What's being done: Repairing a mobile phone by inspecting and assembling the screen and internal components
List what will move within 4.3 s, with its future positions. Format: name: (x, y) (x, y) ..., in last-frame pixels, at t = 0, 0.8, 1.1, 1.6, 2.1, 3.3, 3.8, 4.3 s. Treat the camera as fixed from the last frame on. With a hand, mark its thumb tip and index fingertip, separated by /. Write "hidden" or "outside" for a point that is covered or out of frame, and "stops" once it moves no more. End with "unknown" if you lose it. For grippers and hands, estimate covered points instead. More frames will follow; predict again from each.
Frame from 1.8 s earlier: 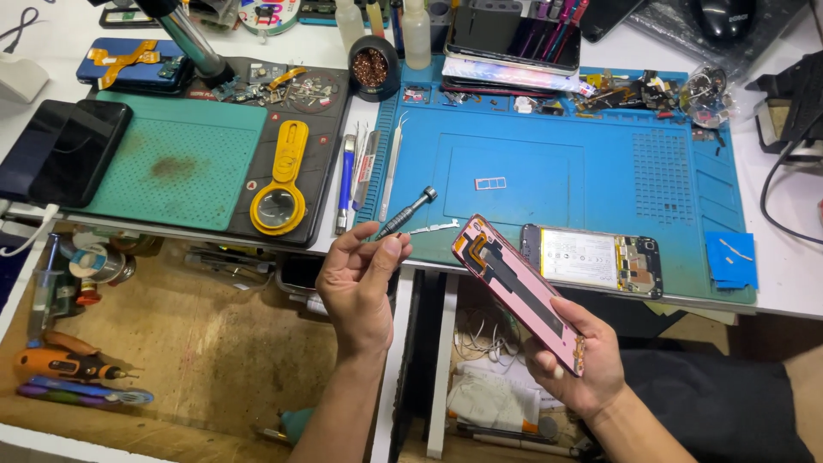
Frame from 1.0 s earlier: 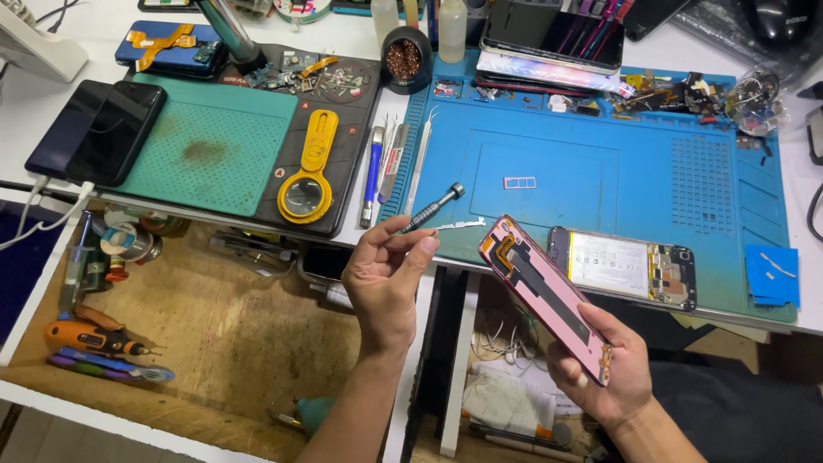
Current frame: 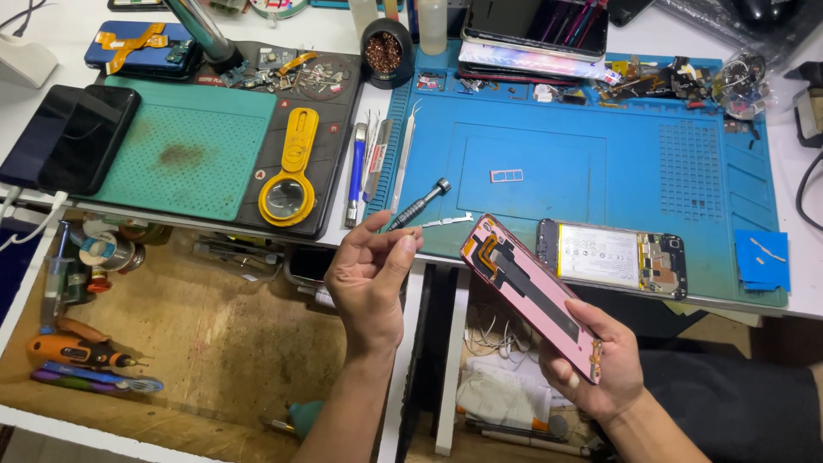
pink phone back cover: (531, 297) (520, 321) (518, 324) (512, 334) (511, 297) (514, 317) (502, 335) (484, 352)
left hand: (410, 241)/(391, 216) (446, 279)/(448, 269) (447, 266)/(448, 256) (445, 268)/(440, 252) (437, 273)/(428, 255) (437, 266)/(437, 245) (451, 267)/(464, 263) (447, 264)/(456, 257)
right hand: (570, 305)/(536, 292) (544, 318)/(498, 275) (541, 323)/(500, 281) (538, 333)/(499, 296) (552, 292)/(511, 263) (563, 315)/(514, 282) (544, 333)/(500, 282) (510, 342)/(490, 298)

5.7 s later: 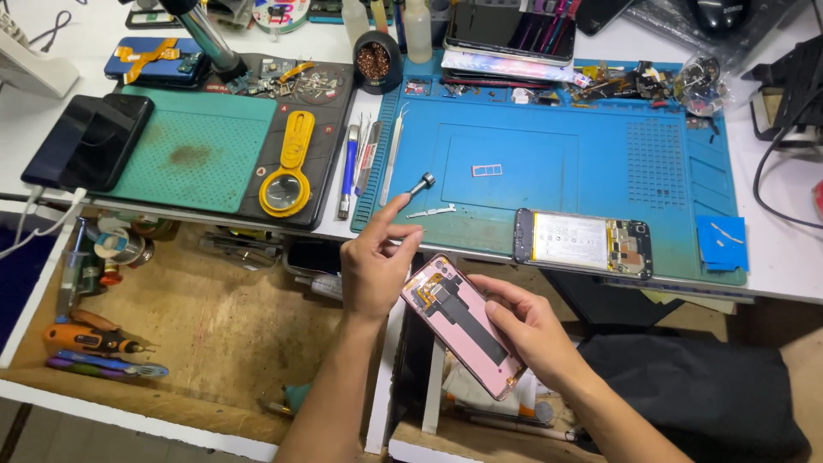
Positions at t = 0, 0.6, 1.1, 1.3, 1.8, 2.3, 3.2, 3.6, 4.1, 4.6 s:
pink phone back cover: (464, 327) (465, 334) (470, 334) (471, 343) (471, 350) (475, 320) stops
left hand: (416, 234)/(406, 196) (421, 233)/(412, 176) (431, 253)/(438, 242) (448, 281)/(453, 282) (449, 293)/(449, 295) (460, 276)/(466, 263) (463, 274)/(471, 258) (468, 276)/(475, 257) (465, 276)/(468, 265) (467, 275)/(468, 262)
right hand: (486, 305)/(468, 281) (488, 311)/(463, 288) (492, 307)/(467, 287) (489, 316)/(461, 299) (488, 321)/(460, 305) (499, 298)/(477, 275) stops

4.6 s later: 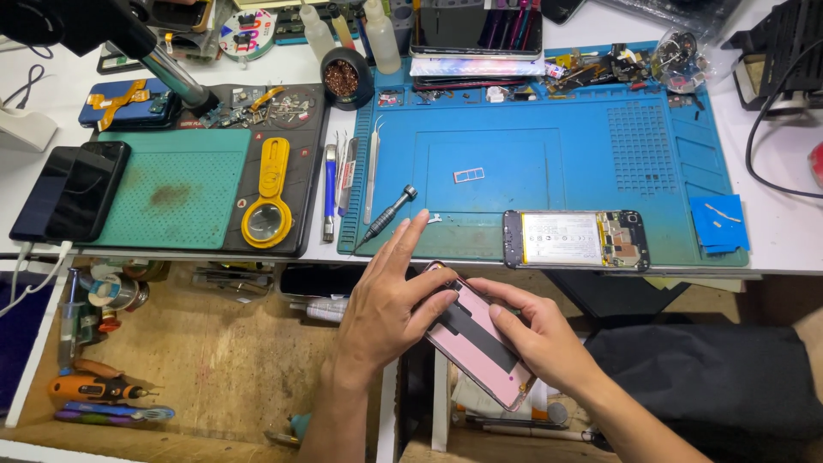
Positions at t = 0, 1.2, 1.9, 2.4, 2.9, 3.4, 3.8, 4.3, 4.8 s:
left hand: (452, 292)/(453, 277) (452, 292)/(458, 275) (450, 291)/(451, 282) (449, 290)/(454, 280) (451, 298)/(446, 290) (457, 296)/(446, 293) (458, 296)/(448, 296) (467, 302)/(461, 302) (472, 306)/(465, 305)
right hand: (491, 310)/(466, 283) (491, 308)/(467, 284) (489, 311)/(466, 287) (491, 311)/(467, 286) (489, 316)/(462, 290) (491, 316)/(466, 290) (489, 317)/(465, 291) (497, 316)/(476, 326) (486, 309)/(480, 327)

